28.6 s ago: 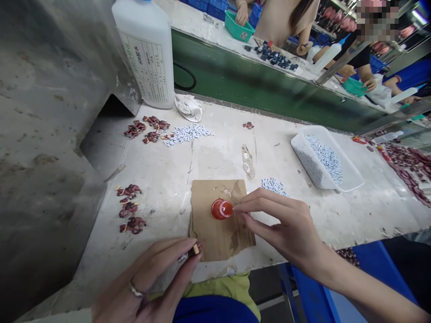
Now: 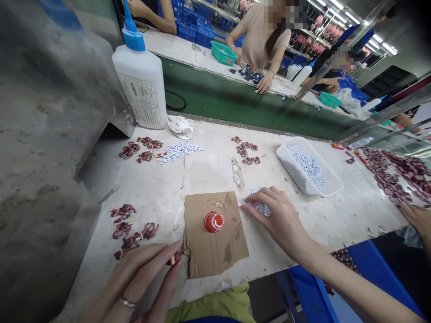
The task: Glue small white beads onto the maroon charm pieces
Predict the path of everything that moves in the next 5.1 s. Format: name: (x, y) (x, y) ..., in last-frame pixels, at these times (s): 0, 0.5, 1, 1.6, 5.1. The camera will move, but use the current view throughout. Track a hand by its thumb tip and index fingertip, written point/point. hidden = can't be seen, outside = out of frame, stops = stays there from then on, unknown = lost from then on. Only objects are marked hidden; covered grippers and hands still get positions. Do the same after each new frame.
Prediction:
maroon charm piece: (174, 259) (177, 261) (180, 262) (197, 262) hidden
small white bead: hidden (242, 200) (224, 219) (223, 227) hidden
right hand: (247, 204)/(248, 205) (249, 203)/(245, 204) (230, 222)/(223, 222) (233, 233)/(225, 234) (261, 229)/(251, 226)

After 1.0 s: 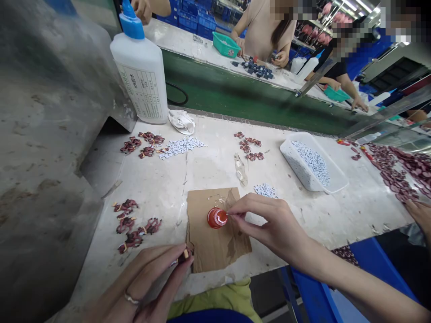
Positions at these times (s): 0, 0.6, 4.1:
maroon charm piece: (183, 257) (200, 257) hidden
left hand: (184, 265)/(184, 255) (201, 258)/(203, 249) unknown
right hand: (233, 217)/(226, 217) (236, 228)/(228, 229) (264, 225)/(254, 222)

